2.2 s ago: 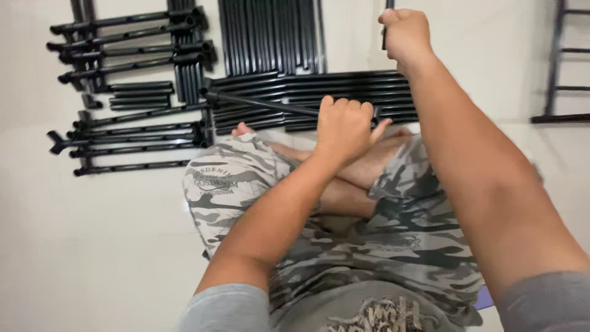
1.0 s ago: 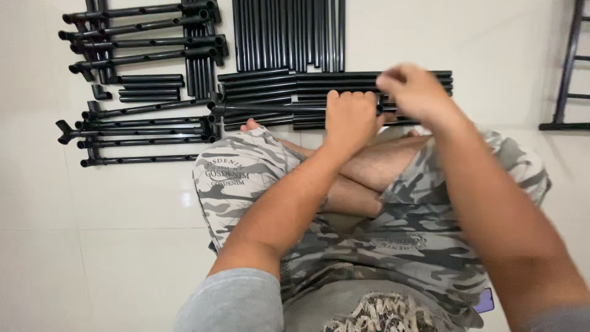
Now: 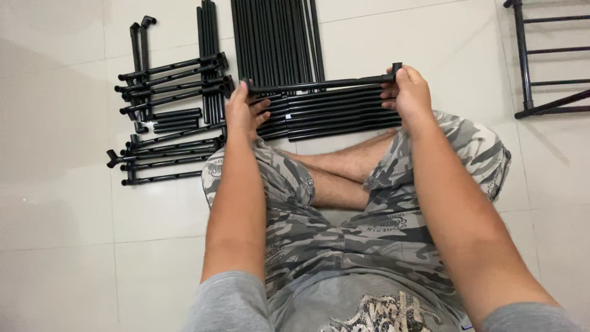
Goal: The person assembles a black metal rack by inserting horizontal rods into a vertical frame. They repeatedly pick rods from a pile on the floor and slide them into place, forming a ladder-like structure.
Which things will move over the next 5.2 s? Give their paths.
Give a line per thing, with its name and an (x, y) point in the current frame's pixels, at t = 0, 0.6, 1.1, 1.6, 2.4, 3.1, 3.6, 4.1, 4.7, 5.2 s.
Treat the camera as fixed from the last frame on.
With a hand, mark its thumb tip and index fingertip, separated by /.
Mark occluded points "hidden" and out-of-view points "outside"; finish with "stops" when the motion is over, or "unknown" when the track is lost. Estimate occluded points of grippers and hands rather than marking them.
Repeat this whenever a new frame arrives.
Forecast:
black side bar with holes and end connectors: (321, 85) (321, 87) (300, 90) (279, 96) (271, 96) (262, 93) (139, 102) (127, 93) stops
left hand: (237, 82)/(252, 81) (247, 89)/(253, 83) (234, 89)/(237, 83) (245, 89)/(251, 83) (252, 82)/(258, 77) (257, 101)/(265, 92) (155, 98)/(155, 113) (145, 81)/(148, 97) (144, 76)/(153, 94) (143, 74)/(148, 90)
right hand: (402, 68)/(388, 70) (399, 69)/(387, 74) (377, 84)/(369, 77) (351, 111)/(343, 100) (342, 124)/(332, 114) (311, 107)/(312, 93) (197, 91)/(195, 83) (183, 73)/(177, 66) (187, 70)/(181, 63) (190, 75)/(183, 69)

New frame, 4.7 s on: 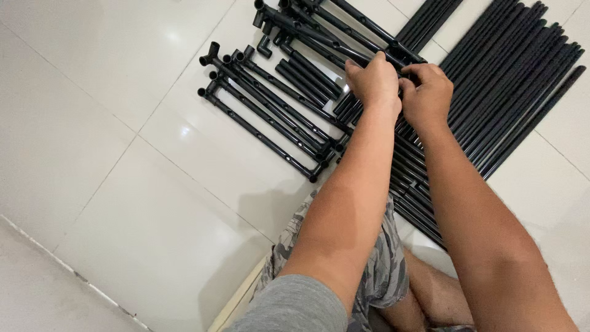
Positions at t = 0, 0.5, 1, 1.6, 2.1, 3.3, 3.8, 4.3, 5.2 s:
black side bar with holes and end connectors: (334, 44) (336, 41) (361, 27) (352, 26) (352, 32) (351, 35) (375, 34) (346, 33) (330, 45)
left hand: (380, 53)/(348, 62) (382, 52)/(350, 56) (388, 44)/(356, 45) (387, 45)/(357, 54) (385, 46)/(355, 56) (353, 43)/(367, 42) unknown
right hand: (403, 81)/(407, 71) (399, 86)/(401, 76) (409, 76)/(412, 69) (408, 68)/(410, 59) (404, 72)/(406, 66) (409, 76)/(407, 71) (415, 73)/(413, 69) (406, 70)/(405, 66) (411, 93)/(422, 75)

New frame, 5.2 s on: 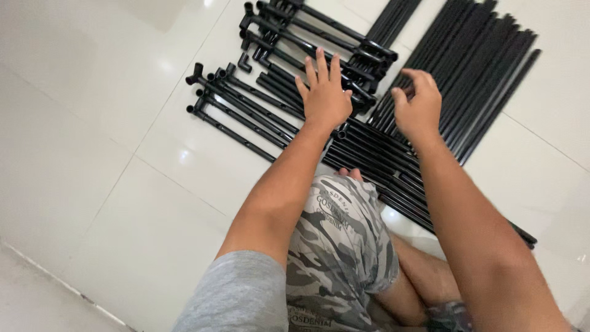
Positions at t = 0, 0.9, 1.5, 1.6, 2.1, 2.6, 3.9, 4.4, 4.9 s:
plain black rod: hidden outside outside outside outside outside (549, 200) (551, 175) (534, 211)
left hand: (349, 93)/(334, 55) (420, 180)/(410, 180) (439, 166)/(437, 179) (440, 166)/(438, 181) (446, 152)/(477, 182) (443, 157)/(470, 180) outside outside (531, 160)/(502, 153)
right hand: (395, 92)/(403, 74) (552, 256)/(553, 248) outside outside outside outside/(589, 230) outside/(573, 258) outside/(589, 255) unknown

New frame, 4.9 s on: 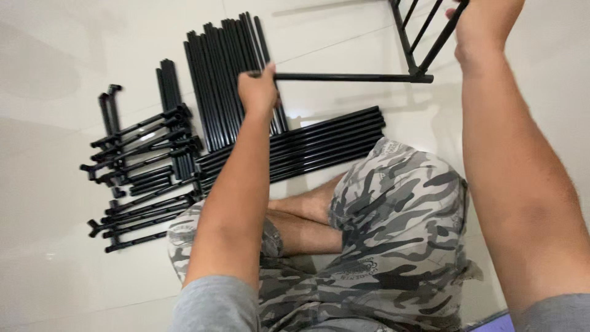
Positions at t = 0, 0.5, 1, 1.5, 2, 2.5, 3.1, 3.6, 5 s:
partly assembled black rack frame: (429, 23) (441, 22) (376, 50) (334, 65) (342, 60) (344, 62) (345, 74) (343, 81) (350, 72)
plain black rod: (336, 77) (351, 94) (290, 137) (269, 169) (274, 158) (279, 155) (281, 158) (272, 154) (270, 147)
left hand: (272, 63)/(261, 75) (296, 100)/(285, 100) (238, 156)/(226, 153) (232, 179)/(224, 170) (279, 166)/(275, 157) (318, 161)/(307, 149) (342, 143)/(341, 133) (342, 142)/(342, 135) (338, 142)/(341, 130)

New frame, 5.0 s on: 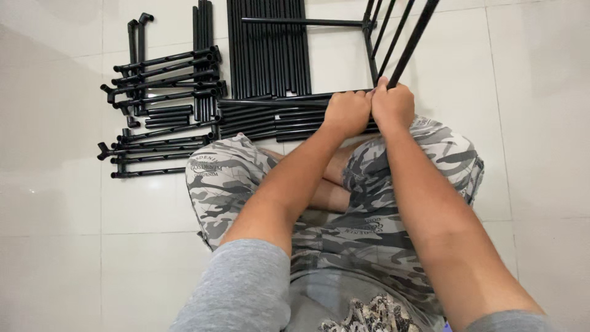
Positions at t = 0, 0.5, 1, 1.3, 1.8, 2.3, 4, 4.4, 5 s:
partly assembled black rack frame: (395, 35) (393, 33) (388, 32) (393, 33) (399, 33) (445, 24) hidden outside outside
plain black rod: (295, 103) (289, 110) (290, 115) (288, 108) (286, 116) (315, 108) hidden hidden hidden
left hand: (364, 107)/(368, 97) (363, 111)/(359, 113) (366, 109)/(362, 104) (366, 111)/(360, 109) (355, 114)/(339, 114) (373, 124)/(387, 106) (352, 59)/(355, 6) (305, 81)/(307, 75) (345, 111)/(333, 100)
right hand: (383, 77)/(378, 92) (381, 79)/(371, 94) (379, 80)/(373, 95) (381, 80)/(372, 94) (386, 78)/(375, 93) (431, 54)/(417, 72) unknown

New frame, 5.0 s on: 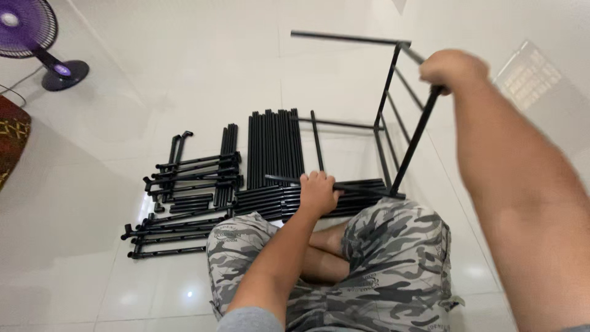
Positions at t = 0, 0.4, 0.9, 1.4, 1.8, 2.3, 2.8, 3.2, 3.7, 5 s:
plain black rod: (317, 143) (317, 143) (317, 143) (317, 143) (317, 143) (326, 124) (316, 138) (316, 145) stops
partly assembled black rack frame: (404, 118) (470, 129) (438, 131) (435, 143) (427, 140) (430, 141) (425, 137) (422, 139) (408, 154) (404, 138)
left hand: (339, 192)/(330, 184) (392, 202)/(384, 193) (372, 198)/(365, 191) (361, 199)/(356, 192) (343, 204)/(339, 201) (352, 186)/(343, 173) (322, 185)/(313, 170) (345, 194)/(340, 180) (335, 208)/(327, 199) (337, 199)/(340, 179)
right hand: (431, 78)/(434, 86) (515, 83)/(516, 91) (415, 112)/(432, 102) (370, 202)/(368, 196) (371, 197)/(365, 190) (365, 198)/(360, 191) (364, 199)/(359, 191) (358, 201)/(355, 193) (353, 203)/(349, 195) (347, 189)/(356, 190)

